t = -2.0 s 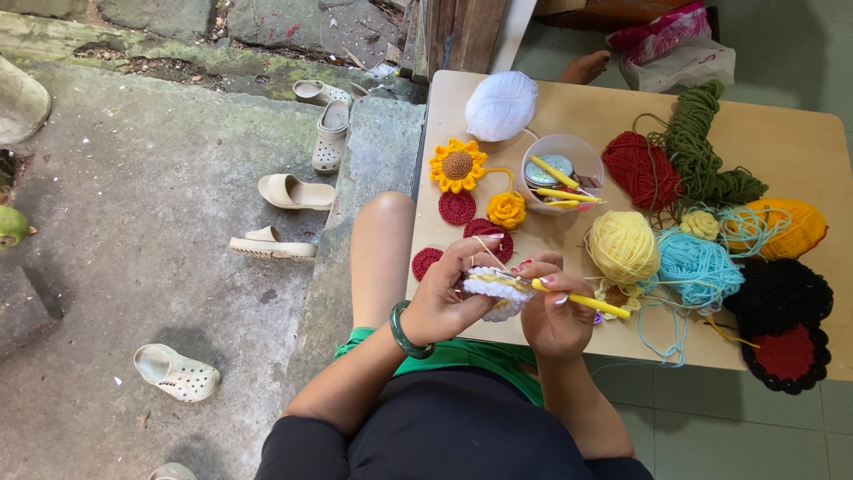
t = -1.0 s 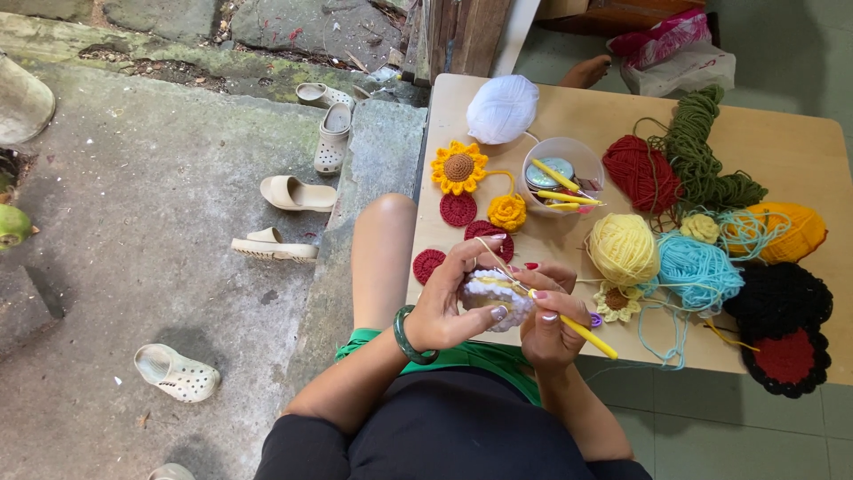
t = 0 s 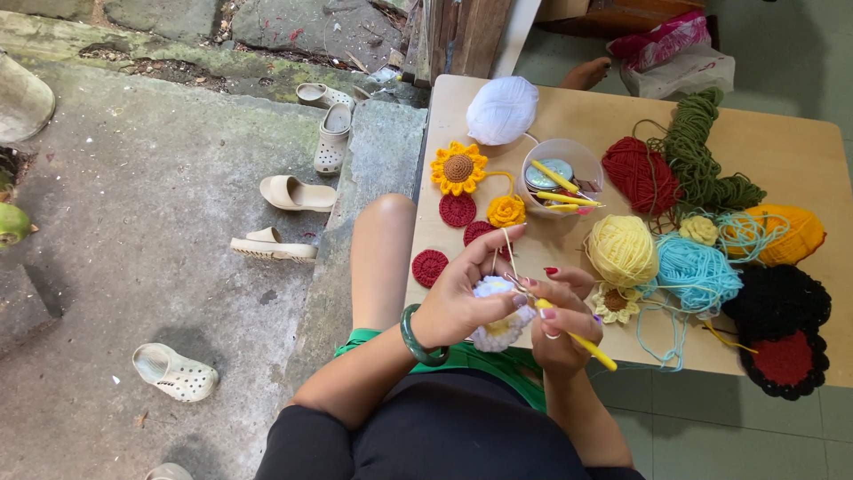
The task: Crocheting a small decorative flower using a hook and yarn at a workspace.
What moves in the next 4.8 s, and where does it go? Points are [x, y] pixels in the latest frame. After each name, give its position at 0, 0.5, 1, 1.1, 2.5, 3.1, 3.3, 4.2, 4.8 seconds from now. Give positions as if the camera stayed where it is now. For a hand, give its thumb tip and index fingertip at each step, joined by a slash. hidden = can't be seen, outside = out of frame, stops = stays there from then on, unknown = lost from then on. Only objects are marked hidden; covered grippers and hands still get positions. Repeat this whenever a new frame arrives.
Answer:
yellow-handled crochet hook: [562, 324] [573, 325] [583, 318] [587, 306] [556, 331] [598, 318] [575, 336] [596, 318] [585, 326]
white and yellow crocheted flower: [498, 315] [494, 315] [486, 318] [487, 319] [517, 320] [487, 327] [505, 310] [484, 341] [503, 348]
left hand: [522, 304]/[519, 230] [518, 305]/[516, 226] [512, 300]/[521, 233] [511, 299]/[525, 237] [537, 314]/[550, 285] [509, 303]/[531, 263] [528, 307]/[540, 272] [505, 317]/[536, 278] [522, 327]/[544, 267]
right hand: [549, 336]/[541, 324] [564, 330]/[560, 322] [583, 326]/[569, 320] [594, 311]/[575, 310] [532, 322]/[543, 331] [604, 324]/[592, 322] [561, 323]/[557, 319] [602, 321]/[592, 316] [580, 334]/[577, 326]

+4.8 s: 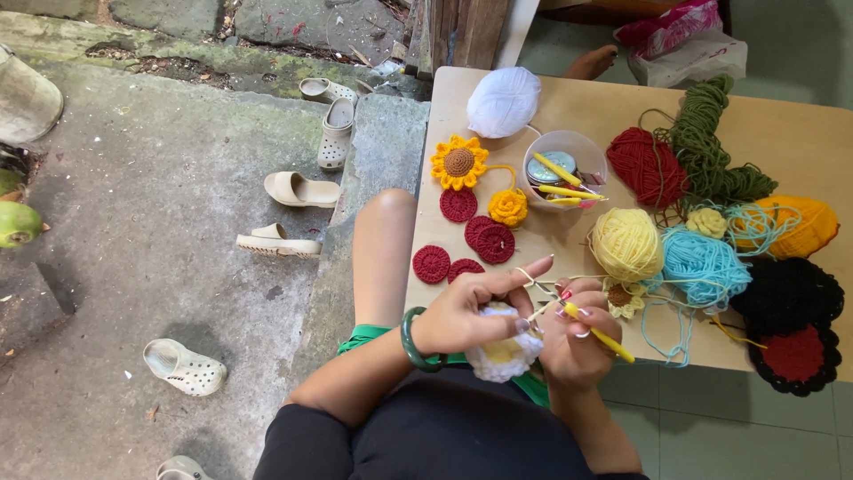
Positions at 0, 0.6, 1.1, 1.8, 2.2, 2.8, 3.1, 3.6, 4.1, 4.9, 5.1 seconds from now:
yellow-handled crochet hook: [586, 323] [597, 310] [595, 316] [596, 310] [586, 325] [582, 326] [602, 317] [600, 308] [596, 327] [607, 322] [608, 322]
white and yellow crocheted flower: [503, 345] [482, 342] [503, 343] [487, 340] [514, 338] [513, 342] [490, 352] [491, 344] [509, 341] [496, 355] [490, 356]
left hand: [522, 324]/[544, 263] [503, 322]/[539, 272] [522, 325]/[545, 260] [507, 323]/[539, 266] [531, 329]/[550, 279] [531, 337]/[546, 249] [513, 339]/[543, 256] [511, 330]/[541, 271] [528, 340]/[549, 247] [520, 346]/[551, 260] [509, 344]/[545, 262]
right hand: [580, 331]/[578, 323] [605, 314]/[595, 310] [588, 321]/[587, 315] [602, 312]/[593, 309] [565, 322]/[568, 317] [552, 327]/[568, 320] [598, 323]/[598, 316] [603, 313]/[592, 307] [586, 332]/[578, 321] [603, 324]/[601, 318] [607, 326]/[603, 320]

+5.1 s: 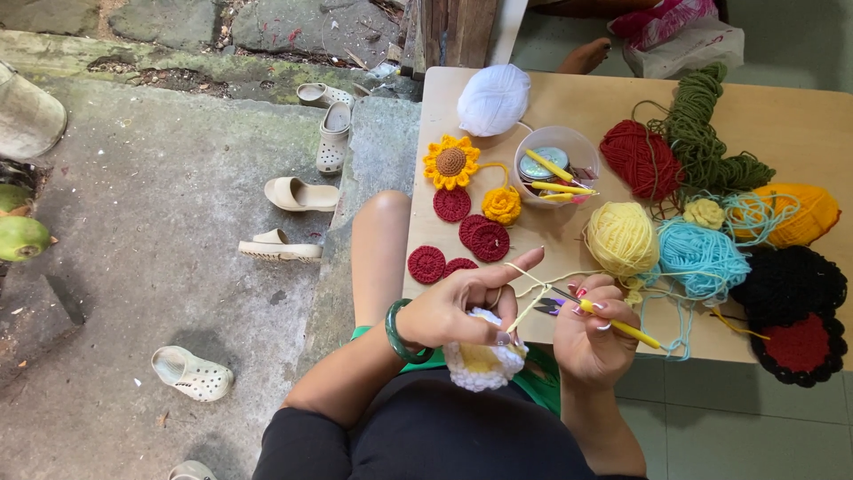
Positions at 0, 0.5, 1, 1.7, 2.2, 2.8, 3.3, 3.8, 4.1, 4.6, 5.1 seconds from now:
yellow-handled crochet hook: [602, 316] [600, 306] [573, 337] [595, 300] [592, 301] [614, 297] [576, 331] [611, 321] [618, 310] [561, 331] [607, 326]
white and yellow crocheted flower: [484, 353] [487, 349] [480, 355] [520, 273] [510, 315] [493, 308] [500, 318] [507, 327] [488, 329] [491, 324] [495, 319]
left hand: [503, 341]/[537, 258] [509, 337]/[540, 255] [513, 357]/[546, 256] [540, 284]/[556, 267] [541, 291]/[552, 218] [523, 285]/[546, 231] [545, 307]/[556, 280] [522, 312]/[552, 251] [518, 309]/[553, 256] [551, 300]/[555, 293] [534, 303]/[554, 244]
right hand: [602, 320]/[598, 314] [602, 308]/[592, 301] [557, 340]/[553, 334] [580, 293]/[565, 291] [560, 304]/[574, 305] [620, 302]/[606, 300] [551, 326]/[548, 327] [610, 333]/[606, 331] [629, 318]/[616, 315] [529, 321]/[538, 328] [597, 337]/[594, 332]

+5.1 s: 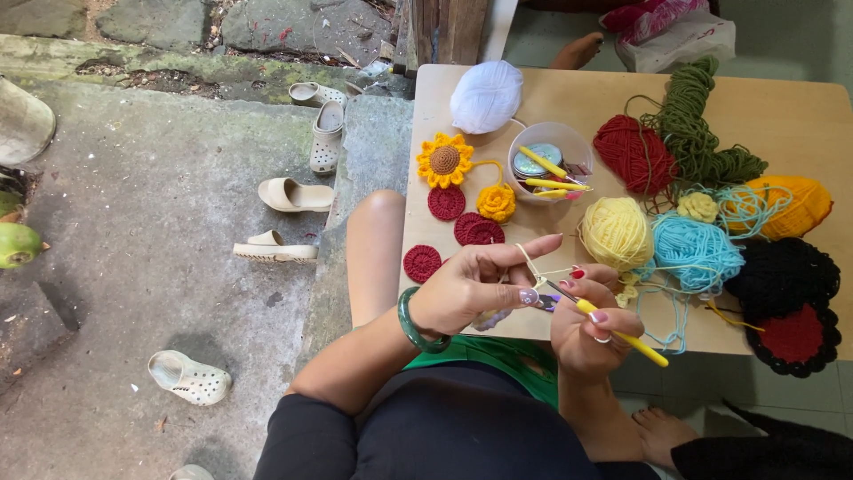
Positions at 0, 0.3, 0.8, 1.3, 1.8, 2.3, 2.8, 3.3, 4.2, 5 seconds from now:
yellow-handled crochet hook: [605, 321] [615, 308] [560, 334] [608, 328] [601, 314] [607, 297] [601, 271] [599, 238] [588, 331] [576, 364]
white and yellow crocheted flower: [493, 317] [495, 312] [511, 318] [503, 311] [497, 311] [511, 293] [514, 255] [508, 234] [503, 262] [518, 271]
left hand: [532, 301]/[551, 240] [530, 293]/[550, 237] [540, 294]/[555, 235] [534, 303]/[554, 240] [535, 286]/[559, 233] [526, 256]/[558, 218] [530, 288]/[529, 198] [503, 237]/[501, 216] [484, 255]/[444, 205] [497, 279]/[493, 283]
right hand: [596, 333]/[592, 328] [618, 318]/[613, 317] [531, 324]/[532, 327] [600, 335]/[594, 331] [599, 324]/[585, 313] [601, 300]/[584, 295] [594, 266]/[581, 259] [594, 236]/[579, 223] [578, 349]/[561, 328] [561, 378]/[541, 358]

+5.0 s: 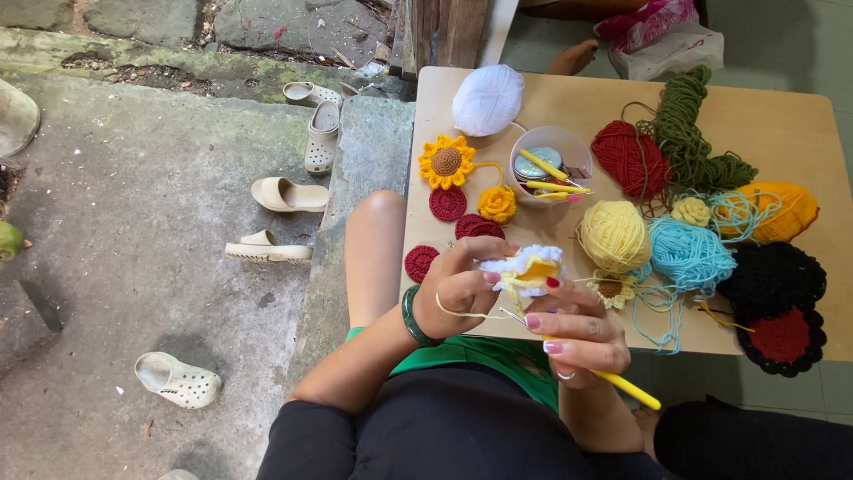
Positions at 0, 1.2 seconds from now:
yellow-handled crochet hook: [581, 361] [606, 227]
left hand: [503, 277]/[501, 281] [513, 267]/[525, 222]
right hand: [566, 375]/[546, 356] [624, 226]/[605, 215]

